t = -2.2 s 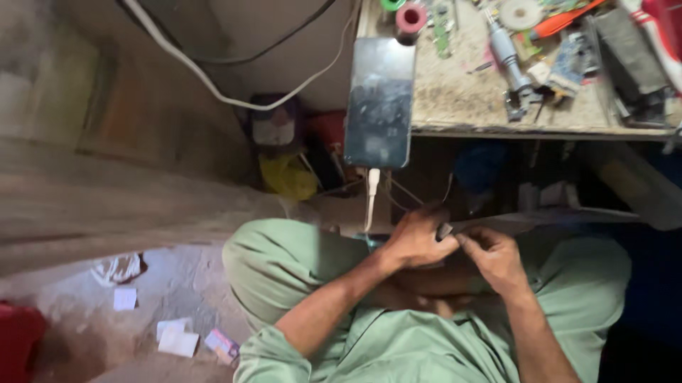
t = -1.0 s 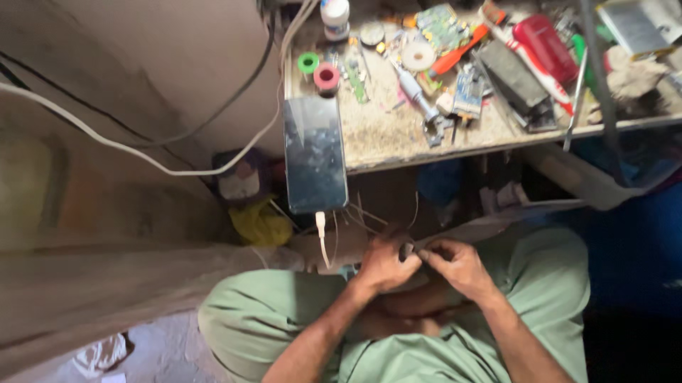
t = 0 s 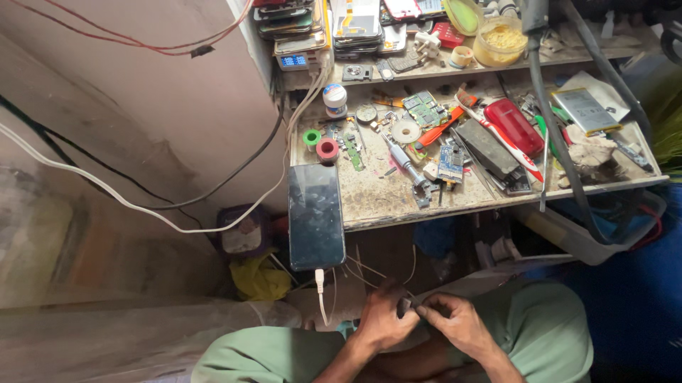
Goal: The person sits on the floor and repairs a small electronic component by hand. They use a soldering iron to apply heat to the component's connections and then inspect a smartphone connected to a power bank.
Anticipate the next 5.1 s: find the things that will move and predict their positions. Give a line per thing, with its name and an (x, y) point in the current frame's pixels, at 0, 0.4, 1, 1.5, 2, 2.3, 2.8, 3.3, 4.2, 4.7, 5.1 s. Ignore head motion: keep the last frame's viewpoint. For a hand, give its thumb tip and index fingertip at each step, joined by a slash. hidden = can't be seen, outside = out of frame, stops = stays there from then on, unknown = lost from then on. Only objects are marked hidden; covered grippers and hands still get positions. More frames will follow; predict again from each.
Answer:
small grey phone battery: (404, 307) (404, 308) (404, 307) (402, 306) (396, 295) (413, 271) (419, 260) (424, 260) (412, 247) stops
thin white cable with red and black leads: (371, 270) (371, 271) (371, 271) (372, 272) (414, 280) (439, 283) (449, 269) (447, 273) (437, 262) stops
left hand: (415, 308)/(405, 301) (415, 309)/(405, 302) (416, 309)/(407, 304) (414, 309)/(406, 301) (412, 302)/(405, 283) (423, 282)/(420, 269) (427, 269)/(424, 257) (414, 257)/(429, 253) (416, 254)/(421, 248) stops
right hand: (422, 310)/(422, 308) (422, 311)/(422, 308) (423, 310)/(421, 306) (422, 309)/(420, 306) (455, 287)/(451, 289) (468, 275)/(462, 278) (474, 251)/(468, 250) (452, 257)/(450, 256) (440, 248)/(442, 251) stops

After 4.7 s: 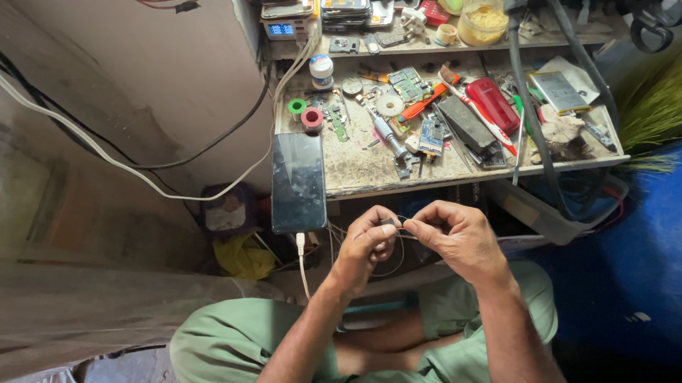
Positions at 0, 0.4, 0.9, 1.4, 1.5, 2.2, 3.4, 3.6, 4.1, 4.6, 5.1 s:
small grey phone battery: (386, 223) (385, 224) (384, 229) (384, 233) (384, 232) (382, 239) (386, 233) (385, 231) (384, 233) (382, 238) (379, 239)
left hand: (389, 228)/(394, 225) (388, 227)/(392, 226) (398, 237)/(391, 233) (398, 243)/(392, 234) (398, 243)/(392, 234) (395, 245)/(383, 241) (398, 248)/(393, 229) (382, 239)/(391, 229) (387, 245)/(392, 233) (397, 246)/(389, 242) (395, 250)/(387, 239)
right hand: (410, 225)/(413, 228) (408, 226)/(410, 229) (411, 238)/(413, 239) (407, 245)/(413, 245) (406, 245)/(414, 245) (405, 249)/(413, 249) (431, 236)/(432, 237) (420, 238)/(421, 237) (410, 239)/(413, 238) (409, 245)/(411, 243) (408, 249)/(413, 247)

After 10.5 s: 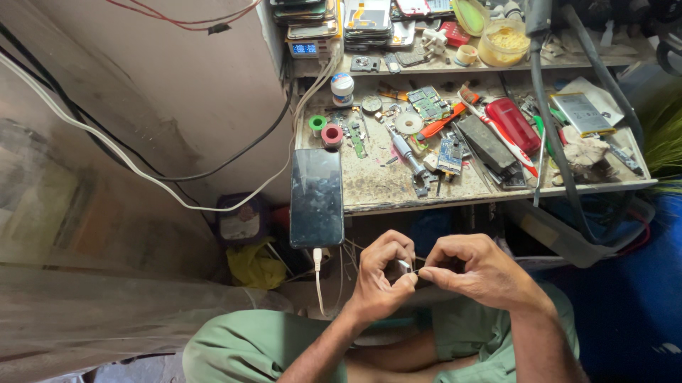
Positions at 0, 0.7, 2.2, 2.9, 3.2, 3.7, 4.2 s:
small grey phone battery: (400, 268) (401, 269) (411, 261) (404, 224) (398, 192) (400, 185) (401, 187)
thin white cable with red and black leads: (419, 261) (419, 260) (355, 256) (349, 250) (396, 274) stops
silver precision screwdriver: (404, 150) (404, 150) (404, 150) (404, 150) (404, 150) (402, 149) (432, 124)
left hand: (413, 277)/(403, 268) (413, 279)/(401, 269) (424, 270)/(412, 260) (419, 227)/(405, 223) (414, 192)/(402, 191) stops
right hand: (424, 275)/(430, 273) (426, 276)/(430, 273) (456, 288)/(452, 284) (448, 192)/(453, 185) (410, 174)/(422, 158) (413, 164)/(424, 151) (440, 135)/(447, 130)

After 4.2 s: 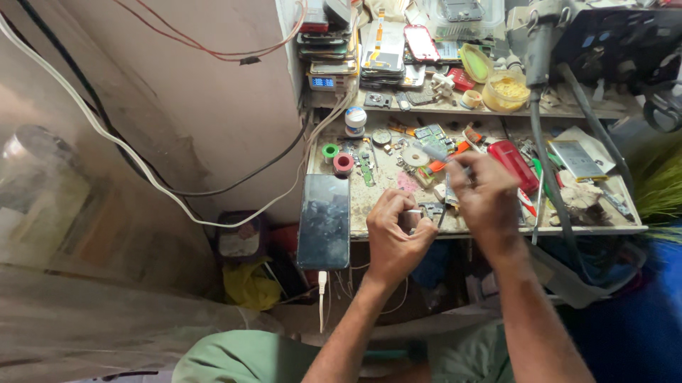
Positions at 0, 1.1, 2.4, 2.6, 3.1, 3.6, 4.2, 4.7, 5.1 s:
silver precision screwdriver: (445, 159) (465, 185) (462, 195) (460, 191) (450, 193) (439, 187) (438, 191) stops
small blue circuit board: hidden (451, 175) (403, 184) stops
right hand: (450, 169)/(457, 164) (447, 199)/(466, 181) (466, 176)/(463, 189) (454, 173)/(460, 188) (436, 180)/(443, 189) (422, 199)/(438, 163) (430, 202)/(435, 183) (425, 208)/(423, 188) (426, 204)/(428, 186)

